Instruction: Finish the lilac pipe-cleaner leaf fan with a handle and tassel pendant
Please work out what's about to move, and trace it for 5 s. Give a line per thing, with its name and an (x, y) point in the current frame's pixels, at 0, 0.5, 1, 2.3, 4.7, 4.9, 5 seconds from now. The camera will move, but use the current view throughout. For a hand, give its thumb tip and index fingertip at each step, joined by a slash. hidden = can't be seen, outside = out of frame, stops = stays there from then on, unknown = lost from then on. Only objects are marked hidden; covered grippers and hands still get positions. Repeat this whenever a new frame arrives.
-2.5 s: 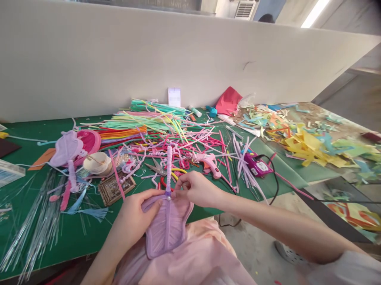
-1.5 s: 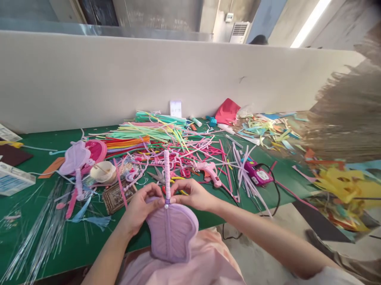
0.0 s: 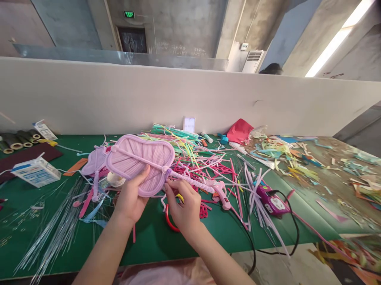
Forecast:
lilac pipe-cleaner leaf fan: (143, 164) (156, 167) (157, 155) (161, 142) stops
purple pipe cleaner strand: (168, 175) (170, 192) (163, 183) hidden (177, 189) (182, 186) (182, 187)
left hand: (151, 167)/(151, 162) (159, 171)/(161, 164) (159, 168)/(160, 156) (168, 150)/(162, 143) stops
right hand: (167, 187)/(162, 189) (165, 193)/(168, 184) (166, 186)/(166, 182) (181, 191)/(174, 166) (175, 176)/(178, 175) (176, 182)/(174, 181) (176, 183)/(174, 183)

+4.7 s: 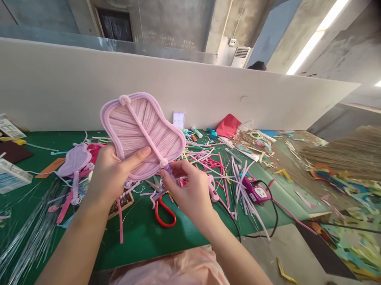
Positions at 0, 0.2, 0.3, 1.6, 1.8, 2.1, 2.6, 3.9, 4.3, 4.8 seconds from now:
lilac pipe-cleaner leaf fan: (145, 137) (145, 139) (145, 139) (142, 144) (140, 139) (132, 137) (139, 141) (136, 145) (145, 150) (144, 152)
purple pipe cleaner strand: (164, 186) (170, 182) (170, 184) (165, 187) (167, 182) (168, 169) (167, 194) (161, 175) (166, 179) (163, 186)
left hand: (152, 148)/(145, 142) (152, 148)/(145, 139) (152, 148)/(145, 140) (144, 149)/(141, 142) (141, 144)/(138, 137) (143, 145)/(136, 141) (150, 150)/(142, 149) (145, 153)/(138, 147) (150, 156)/(143, 149) (147, 162)/(144, 150)
right hand: (162, 172)/(165, 171) (163, 179)/(161, 178) (163, 180)/(161, 180) (169, 184)/(161, 187) (162, 190)/(154, 201) (172, 192)/(169, 181) (165, 191)/(157, 204) (158, 184)/(162, 169) (168, 169)/(165, 175) (161, 181)/(159, 186)

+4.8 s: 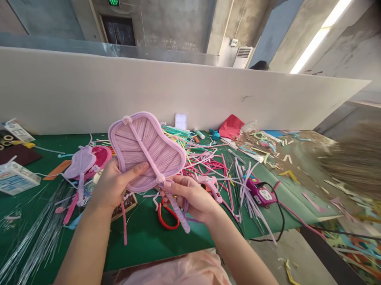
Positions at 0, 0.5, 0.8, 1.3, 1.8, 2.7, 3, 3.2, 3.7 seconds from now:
lilac pipe-cleaner leaf fan: (147, 154) (142, 156) (147, 156) (158, 174) (160, 170) (175, 176) (179, 184) (178, 179) (176, 184)
purple pipe cleaner strand: (166, 188) (168, 192) (169, 193) (170, 196) (177, 194) (189, 155) (193, 141) (193, 137) (175, 141)
left hand: (150, 164)/(147, 153) (166, 179)/(129, 150) (159, 178)/(142, 163) (162, 186)/(158, 172) (168, 191)/(161, 182) (168, 189)/(165, 188) (170, 187)/(164, 183) (166, 180)/(163, 182) (160, 183)/(159, 187)
right hand: (164, 184)/(162, 189) (167, 184)/(164, 180) (166, 184)/(158, 186) (168, 193)/(161, 194) (175, 190)/(170, 193) (173, 177)/(173, 183) (167, 170)/(171, 176) (170, 166)/(171, 170) (171, 165)/(177, 176)

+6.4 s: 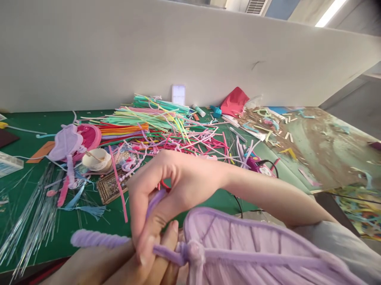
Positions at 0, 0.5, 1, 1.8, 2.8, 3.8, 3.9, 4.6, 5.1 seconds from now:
lilac pipe-cleaner leaf fan: (241, 253) (215, 171) (204, 135) (164, 117) (161, 92) (143, 95) (145, 96) (158, 81) (189, 68)
purple pipe cleaner strand: (154, 210) (169, 208) (167, 180) (181, 154) (183, 157) (189, 153) (181, 182) (164, 204) (186, 162)
right hand: (139, 251)/(142, 244) (164, 206)/(166, 200) (170, 174)/(174, 183) (188, 144)/(196, 164) (185, 156)/(190, 173) (173, 143)/(174, 159) (176, 142)/(181, 162) (167, 153)/(165, 177) (172, 158)/(167, 157)

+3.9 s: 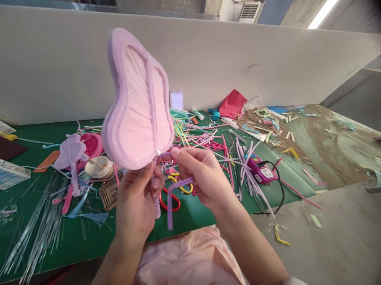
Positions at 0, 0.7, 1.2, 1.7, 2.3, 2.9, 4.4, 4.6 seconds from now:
lilac pipe-cleaner leaf fan: (140, 107) (150, 93) (178, 80) (169, 76) (151, 80) (150, 66) (147, 104) (152, 103)
purple pipe cleaner strand: (176, 187) (159, 208) (181, 167) (190, 166) (184, 193) (183, 165) (181, 172) (184, 174)
left hand: (156, 158)/(157, 165) (156, 152)/(151, 160) (165, 163)/(165, 157) (174, 162)/(166, 162) (166, 157)/(162, 160) (162, 154)/(159, 155) (163, 153)/(164, 148) (163, 155)/(163, 151)
right hand: (169, 148)/(176, 167) (161, 159)/(160, 182) (166, 164)/(162, 163) (174, 160)/(168, 160) (168, 157)/(177, 166) (174, 164)/(161, 156) (174, 161)/(164, 157) (174, 161)/(164, 158)

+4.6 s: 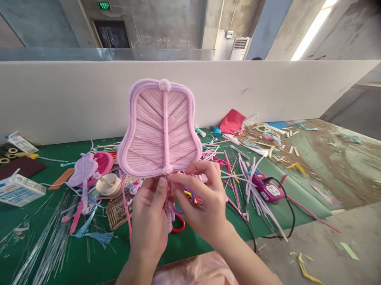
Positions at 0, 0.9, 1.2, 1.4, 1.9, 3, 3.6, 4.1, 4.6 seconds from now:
lilac pipe-cleaner leaf fan: (161, 133) (153, 133) (155, 133) (154, 132) (160, 140) (158, 143) (164, 143) (150, 145) (129, 147)
purple pipe cleaner strand: (188, 192) (173, 178) (174, 178) (179, 195) (172, 187) (166, 196) (172, 200) (168, 195) (151, 192)
left hand: (170, 176)/(170, 171) (173, 181)/(168, 179) (171, 180)/(169, 176) (169, 178)/(168, 174) (166, 172)/(166, 174) (161, 174)/(159, 172) (165, 174)/(164, 173) (156, 175)/(155, 176) (139, 175)/(137, 177)
right hand: (179, 180)/(171, 178) (177, 191)/(166, 181) (176, 190)/(166, 181) (177, 187)/(169, 180) (170, 175)/(169, 178) (165, 163)/(163, 165) (170, 164)/(168, 167) (189, 198)/(189, 191) (182, 223)/(180, 206)

